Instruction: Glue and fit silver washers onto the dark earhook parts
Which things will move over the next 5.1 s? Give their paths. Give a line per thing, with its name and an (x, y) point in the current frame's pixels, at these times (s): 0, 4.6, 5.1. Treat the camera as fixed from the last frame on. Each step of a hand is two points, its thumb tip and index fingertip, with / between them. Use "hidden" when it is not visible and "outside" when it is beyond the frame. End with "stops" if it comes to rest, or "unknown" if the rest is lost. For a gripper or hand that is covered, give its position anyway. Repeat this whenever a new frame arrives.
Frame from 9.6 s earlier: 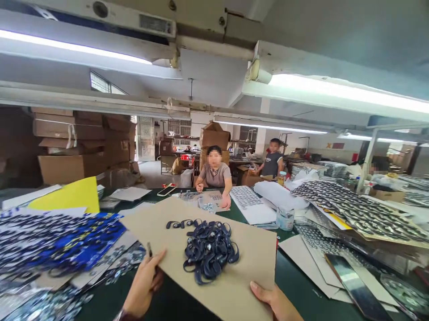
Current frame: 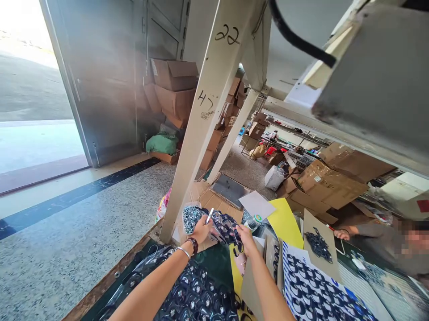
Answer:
clear plastic sheet of dark earhooks: (225, 228) outside hidden
metal tweezers: (210, 216) outside outside
left hand: (216, 218)/(216, 218) outside unknown

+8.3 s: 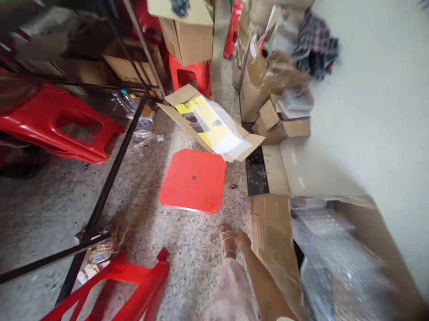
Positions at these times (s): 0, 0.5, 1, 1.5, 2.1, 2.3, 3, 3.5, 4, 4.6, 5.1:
single dark earhook: (234, 186) (235, 180) (173, 243) hidden hidden hidden hidden hidden hidden hidden hidden

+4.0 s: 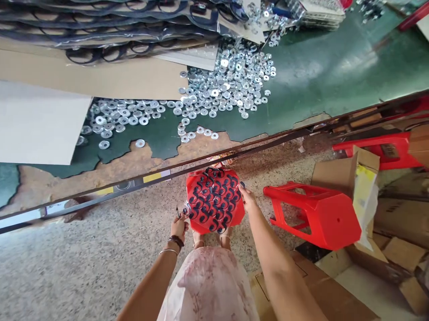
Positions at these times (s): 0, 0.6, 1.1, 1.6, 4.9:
clear plastic sheet of dark earhooks: (214, 201) (217, 209) (249, 222) (379, 188) (369, 43)
metal tweezers: (178, 213) (176, 215) (238, 190) (370, 138) hidden

